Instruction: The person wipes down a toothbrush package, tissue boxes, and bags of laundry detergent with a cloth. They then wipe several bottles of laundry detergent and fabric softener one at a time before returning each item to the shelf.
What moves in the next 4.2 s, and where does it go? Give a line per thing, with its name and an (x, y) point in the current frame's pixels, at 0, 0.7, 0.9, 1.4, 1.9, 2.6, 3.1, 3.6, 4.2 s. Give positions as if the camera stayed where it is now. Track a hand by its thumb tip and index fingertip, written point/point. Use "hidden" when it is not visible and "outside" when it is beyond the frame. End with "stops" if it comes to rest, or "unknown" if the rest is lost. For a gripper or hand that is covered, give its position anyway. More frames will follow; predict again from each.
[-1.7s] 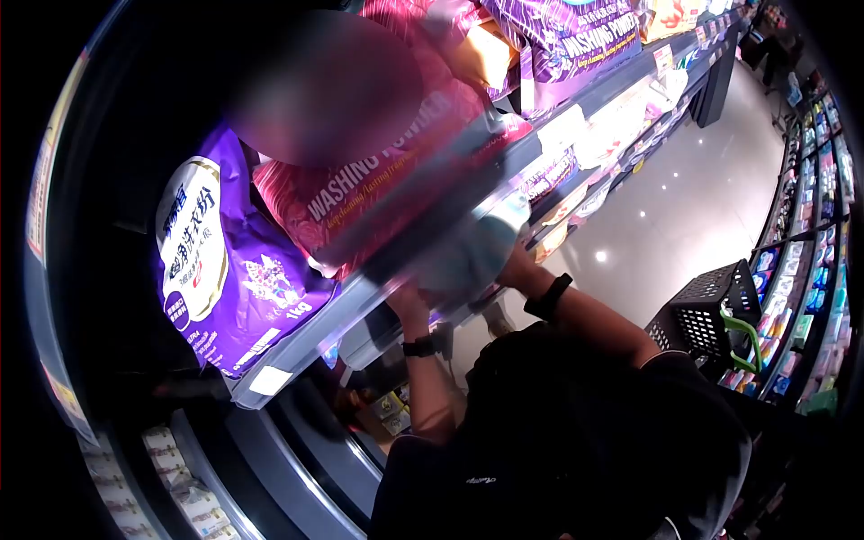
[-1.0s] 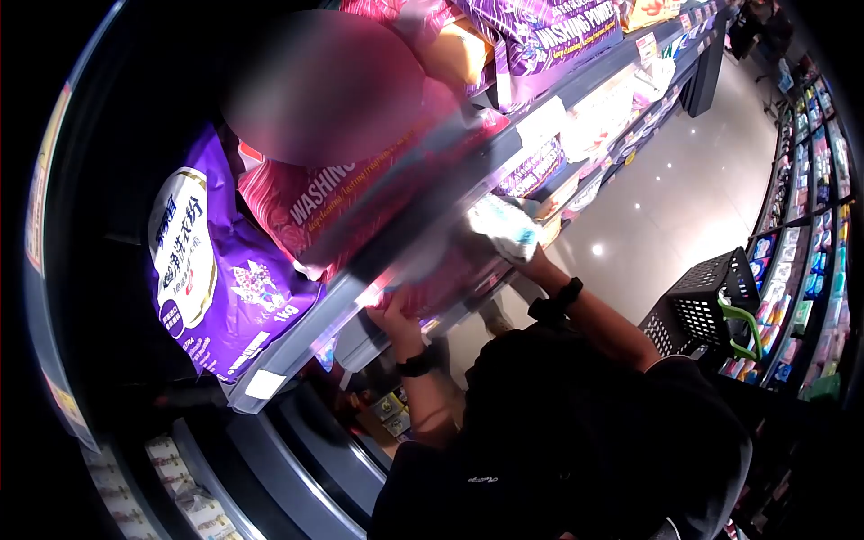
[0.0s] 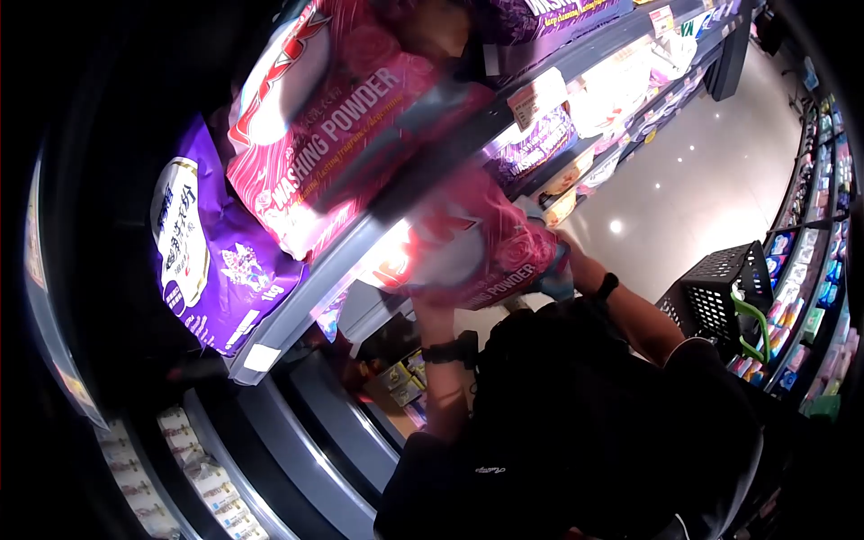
blue and white striped cloth: (552, 267) (511, 274) (515, 274) (550, 201) (439, 236) (431, 239) (474, 198) (471, 205) (447, 227)
pink washing powder bag: (462, 246) (436, 249) (440, 246) (427, 239) (396, 264) (412, 256) (423, 250) (416, 255) (409, 267)
left hand: (425, 285)/(422, 261) (432, 297)/(434, 280) (418, 290)/(419, 275) (384, 271)/(376, 275) (392, 262)/(378, 256) (394, 268)/(386, 254) (425, 273)/(376, 256) (416, 256)/(378, 242) (420, 263)/(382, 255)
right hand: (541, 232)/(528, 234) (509, 304)/(496, 283) (495, 301)/(483, 280) (554, 205)/(541, 185) (444, 247)/(427, 225) (433, 266)/(417, 220) (477, 210)/(457, 195) (467, 211)/(457, 198) (453, 223)/(444, 205)

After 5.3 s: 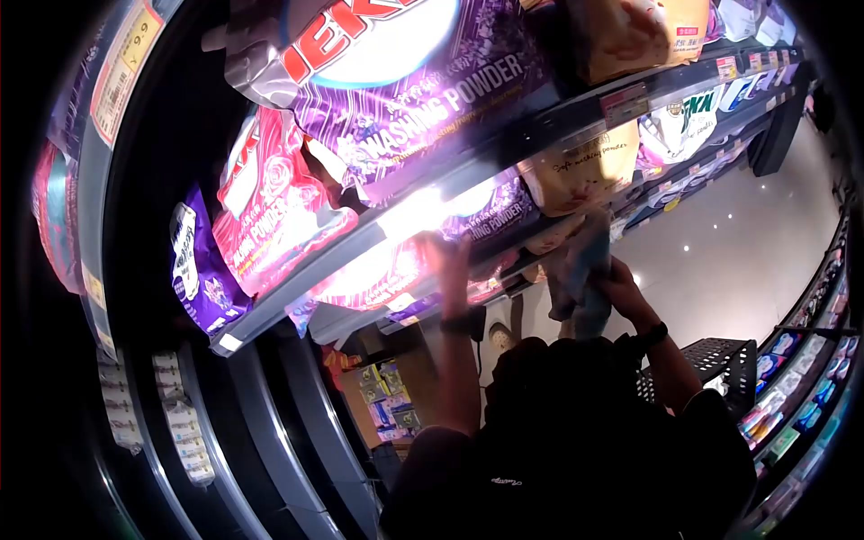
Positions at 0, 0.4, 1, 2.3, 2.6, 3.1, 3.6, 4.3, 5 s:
blue and white striped cloth: (583, 274) (631, 285) (644, 289) (664, 272) (656, 223) (668, 217) (604, 228) (623, 250) (609, 270)
yellow washing powder bag: (581, 167) (581, 167) (581, 167) (593, 165) (603, 168) (561, 240) (549, 285) (558, 273) (525, 236)
left hand: (467, 238)/(437, 231) (462, 224)/(429, 223) (565, 215)/(541, 182) (567, 174)/(546, 152) (586, 174)/(565, 156) (532, 257)/(536, 243) (513, 279)/(524, 266) (512, 276)/(530, 261) (516, 294)/(530, 292)
right hand: (592, 276)/(587, 262) (636, 285)/(632, 271) (652, 296)/(653, 280) (669, 283)/(671, 269) (656, 228)/(654, 211) (667, 230)/(660, 213) (624, 246)/(602, 234) (603, 276)/(580, 249) (626, 312)/(606, 290)

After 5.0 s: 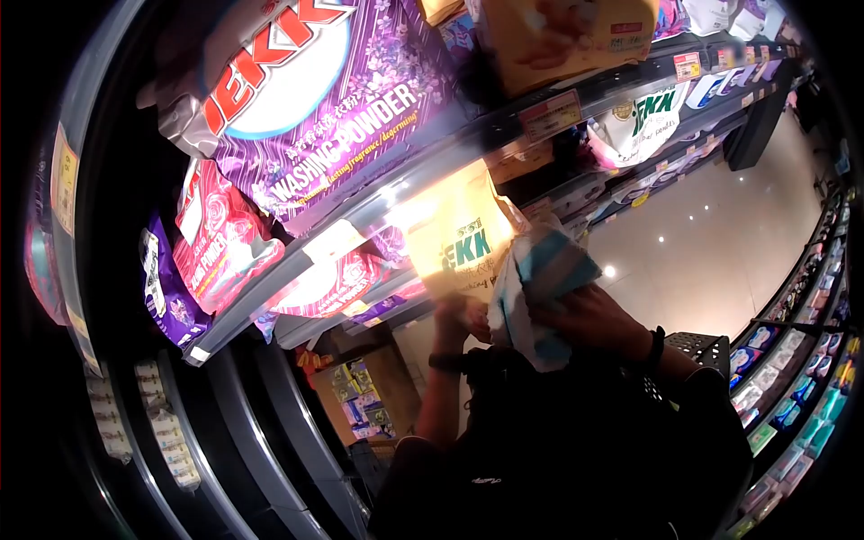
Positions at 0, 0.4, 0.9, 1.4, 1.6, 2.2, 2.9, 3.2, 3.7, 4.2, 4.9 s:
blue and white striped cloth: (540, 286) (544, 258) (593, 255) (622, 251) (634, 251) (581, 218) (574, 213) (576, 221) (551, 177) (550, 187) (605, 241)
yellow washing powder bag: (466, 246) (467, 233) (489, 223) (505, 183) (529, 172) (529, 174) (527, 167) (524, 173) (515, 181) stops
left hand: (457, 304)/(470, 302) (465, 293)/(476, 287) (454, 249)/(468, 243) (480, 195)/(459, 179) (502, 179)/(487, 167) (502, 188)/(471, 173) (519, 193)/(477, 172) (512, 214)/(467, 191) (432, 258)/(393, 246) (402, 233)/(381, 228) (423, 255)/(398, 245)
right hand: (560, 328)/(534, 307) (557, 295)/(543, 272) (608, 241)/(599, 226) (631, 261)/(629, 241) (638, 262)/(639, 245) (581, 227)/(574, 220) (580, 224)/(572, 207) (592, 224)/(584, 211) (550, 184)/(547, 169) (560, 180)/(555, 169) (624, 243)/(616, 237)

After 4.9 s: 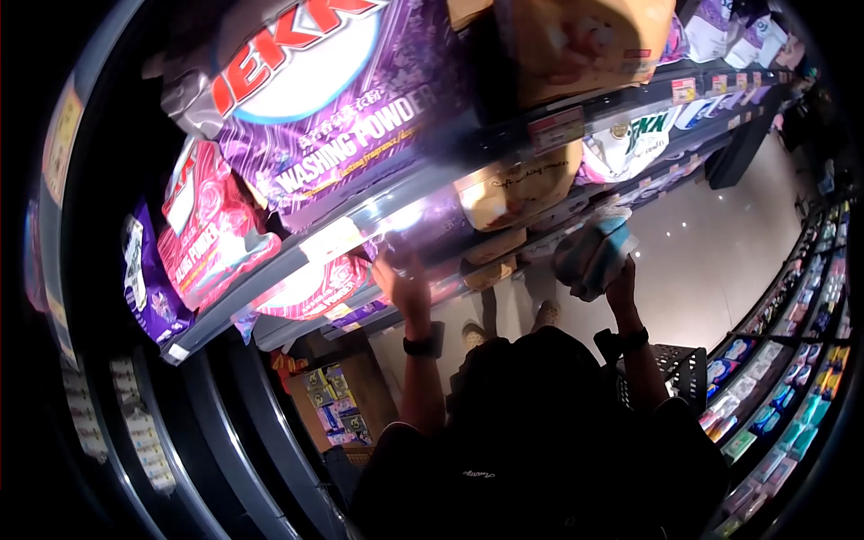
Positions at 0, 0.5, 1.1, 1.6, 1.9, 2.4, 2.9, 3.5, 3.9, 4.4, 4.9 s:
blue and white striped cloth: (593, 252) (623, 260) (686, 209) (689, 219) (680, 210) (689, 154) (662, 147) (661, 157) (672, 156) (751, 136) (769, 141)
left hand: (414, 259)/(390, 248) (496, 273)/(496, 267) (632, 174)/(610, 154) (631, 168)/(612, 151) (621, 165)/(604, 154) (608, 174)/(597, 166) (602, 178)/(597, 171) (597, 187)/(590, 173) (627, 193)/(613, 180) (703, 161)/(695, 148) (688, 101)/(677, 97)
right hand: (611, 254)/(603, 249) (642, 263)/(635, 254) (692, 220)/(690, 212) (696, 225)/(694, 215) (686, 220)/(684, 210) (675, 166)/(672, 160) (648, 160)/(647, 151) (644, 173)/(643, 162) (672, 184)/(665, 163) (747, 147)/(746, 133) (764, 149)/(763, 137)

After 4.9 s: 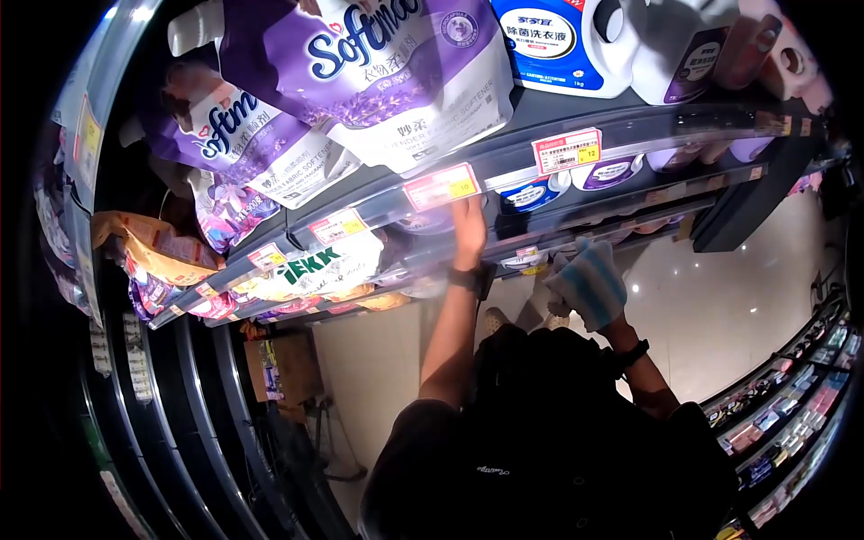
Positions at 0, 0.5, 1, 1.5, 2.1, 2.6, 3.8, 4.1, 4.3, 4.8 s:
blue and white striped cloth: (586, 283) (579, 291) (576, 299) (566, 286) (461, 266) (497, 317) (497, 257) (506, 273) (511, 283) (523, 306)
white bottle with purple cap: (432, 223) (439, 220) (446, 220) (433, 245) (413, 272) (426, 286) (461, 298) (464, 308) (467, 299) (462, 292)
left hand: (471, 188)/(470, 179) (464, 194)/(462, 181) (444, 191)/(440, 180) (409, 238)/(427, 236) (408, 308)/(433, 313) (414, 335)/(434, 342) (445, 351)/(447, 348) (437, 372)/(442, 366) (443, 364)/(447, 368) (446, 348)/(450, 352)
right hand: (554, 297)/(554, 276) (554, 300)/(553, 285) (550, 305)/(544, 289) (555, 288)/(559, 266) (464, 283)/(449, 266) (487, 292)/(471, 299) (492, 268)/(486, 234) (495, 282)/(478, 271) (492, 289)/(473, 285) (516, 281)/(503, 274)

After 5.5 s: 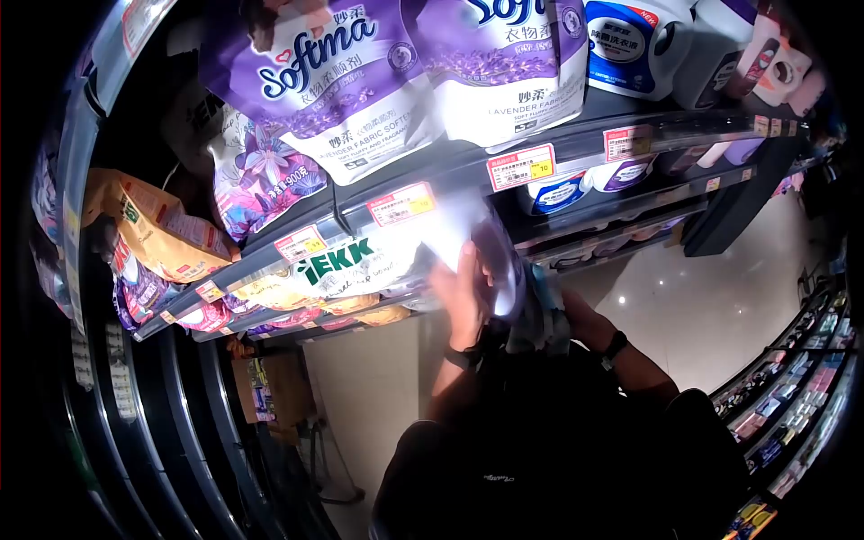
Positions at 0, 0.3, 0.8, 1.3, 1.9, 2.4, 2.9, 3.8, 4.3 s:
blue and white striped cloth: (543, 310) (537, 288) (518, 250) (528, 256) (521, 255) (528, 245) (564, 268) (610, 255) (671, 239)
white bottle with purple cap: (473, 254) (474, 238) (462, 232) (473, 236) (472, 229) (471, 219) (472, 206) (479, 207) (479, 207)
left hand: (469, 244)/(478, 256) (472, 220)/(480, 230) (464, 202)/(465, 201) (520, 207)/(513, 197) (512, 199)/(514, 192) (518, 190)/(521, 196) (518, 178)/(512, 173) (572, 259)/(571, 232) (632, 194)/(600, 172)
right hand: (544, 286)/(526, 290) (538, 266)/(524, 266) (506, 238)/(498, 229) (529, 231)/(518, 231) (506, 245)/(500, 229) (532, 238)/(523, 231) (581, 260)/(569, 250) (632, 256)/(632, 237) (687, 234)/(679, 219)

